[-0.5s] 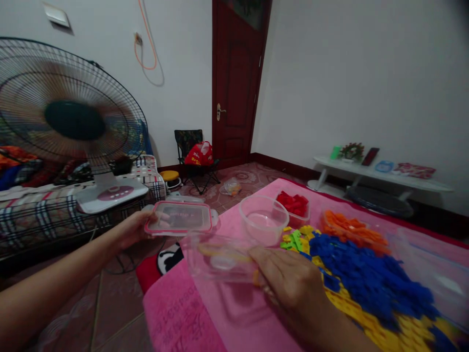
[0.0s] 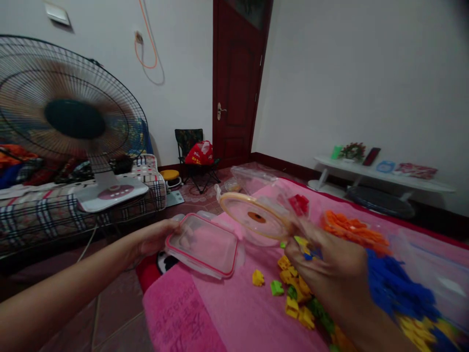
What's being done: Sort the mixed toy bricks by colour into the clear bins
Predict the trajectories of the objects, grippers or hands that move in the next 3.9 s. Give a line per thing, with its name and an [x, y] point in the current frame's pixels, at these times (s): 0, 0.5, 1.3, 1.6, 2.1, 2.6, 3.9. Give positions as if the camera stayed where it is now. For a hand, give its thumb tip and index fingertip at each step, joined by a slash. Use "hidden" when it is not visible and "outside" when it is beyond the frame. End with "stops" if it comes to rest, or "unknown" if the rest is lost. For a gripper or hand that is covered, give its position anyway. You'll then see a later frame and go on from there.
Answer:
rectangular clear lid with red rim: [203, 244] [206, 245] [210, 245] [201, 241] [185, 214] [201, 228] [225, 262]
round clear lid with yellow rim: [255, 217] [219, 256] [212, 253] [204, 253] [179, 223] [191, 236] [214, 259]
plain clear rectangular lid: [256, 194] [266, 233] [284, 309] [280, 300] [229, 270] hidden hidden
right hand: [295, 238]/[283, 223] [251, 258]/[235, 244] [295, 256]/[293, 240] [295, 260]/[294, 242] [245, 253]/[245, 241] unknown

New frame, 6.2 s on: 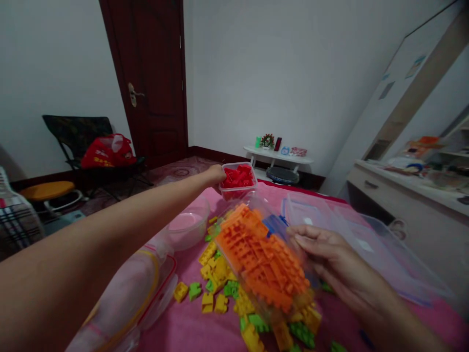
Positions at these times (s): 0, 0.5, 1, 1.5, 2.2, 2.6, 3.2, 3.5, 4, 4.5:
clear rectangular bin with white rim: [237, 180] [242, 184] [229, 175] [219, 174] [228, 173] [233, 175] [284, 180] [290, 205] [279, 208] [271, 205]
clear rectangular bin with labels: [264, 256] [286, 205] [300, 173] [251, 195] [254, 199] [256, 198] hidden hidden hidden hidden
bunch of orange toy bricks: [260, 258] [265, 265] [270, 271] stops
bunch of red toy bricks: [237, 179] [243, 182] [229, 174] [219, 173] [228, 172] [233, 174] [285, 181] [293, 206] [282, 212] [267, 225]
left hand: [230, 177]/[231, 179] [239, 182]/[238, 185] [225, 177]/[224, 178] [210, 176]/[213, 178] [217, 177]/[220, 177] [224, 177]/[225, 178] unknown

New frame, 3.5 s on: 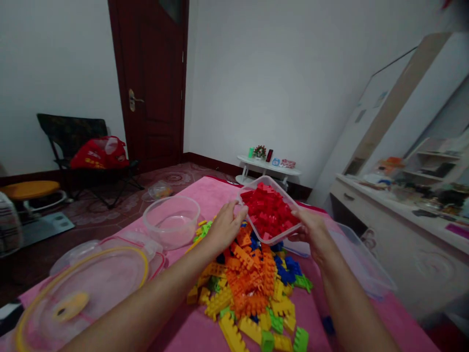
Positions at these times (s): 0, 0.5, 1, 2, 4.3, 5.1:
round clear bowl: [172, 221] [172, 221] [172, 221] [172, 221] [209, 201] [205, 198]
clear rectangular bin with white rim: [270, 210] [260, 213] [251, 210] [271, 211] [281, 198] [241, 189]
bunch of red toy bricks: [269, 210] [260, 214] [247, 225] [257, 242] stops
left hand: [244, 207]/[241, 202] [255, 217]/[242, 200] [251, 220]/[247, 209] [250, 220]/[240, 222] [204, 193]/[199, 194] [215, 168]/[219, 175]
right hand: [291, 210]/[287, 213] [278, 214]/[280, 204] [263, 231]/[266, 203] [285, 232]/[285, 201] [292, 207]/[306, 196] [269, 179]/[256, 189]

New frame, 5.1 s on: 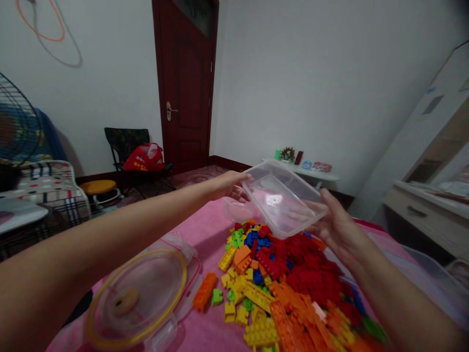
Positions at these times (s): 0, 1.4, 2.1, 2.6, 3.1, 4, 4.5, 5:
round clear bowl: [239, 206] [239, 206] [239, 206] [239, 206] [239, 206] [277, 177] [270, 190] [210, 212]
clear rectangular bin with white rim: [282, 198] [220, 181] [209, 201] [200, 215] hidden hidden [242, 201] [248, 206]
left hand: [252, 174]/[255, 182] [205, 179]/[207, 181] unknown
right hand: [321, 190]/[300, 200] [323, 224]/[320, 222] [328, 236]/[325, 232] [319, 234]/[315, 231] [287, 221]/[281, 220] [285, 193]/[284, 193] [281, 205]/[280, 206] [221, 223]/[220, 228]

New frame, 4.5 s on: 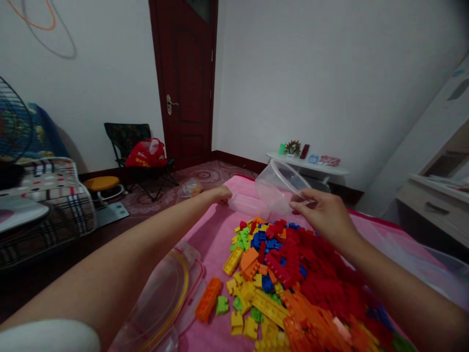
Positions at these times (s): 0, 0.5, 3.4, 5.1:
round clear bowl: [282, 188] [214, 211] [216, 220] [216, 220]
left hand: [235, 196]/[233, 200] [211, 176]/[208, 186] outside [286, 223]/[287, 216]
right hand: [294, 204]/[292, 205] [226, 223]/[225, 229] [387, 280]/[373, 268] [319, 218]/[311, 209]

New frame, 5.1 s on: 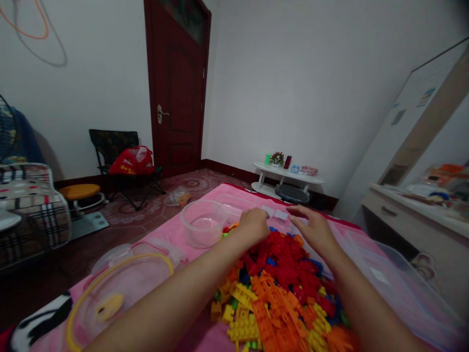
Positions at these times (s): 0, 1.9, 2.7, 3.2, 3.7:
rectangular clear lid with red rim: [139, 279] [139, 279] [139, 279] [139, 285] [138, 292]
left hand: [261, 224]/[262, 218] [279, 244]/[283, 247] [299, 268]/[295, 248] [254, 266]/[264, 262] [129, 285]/[171, 250]
right hand: [286, 218]/[281, 212] [275, 250]/[266, 242] outside unknown

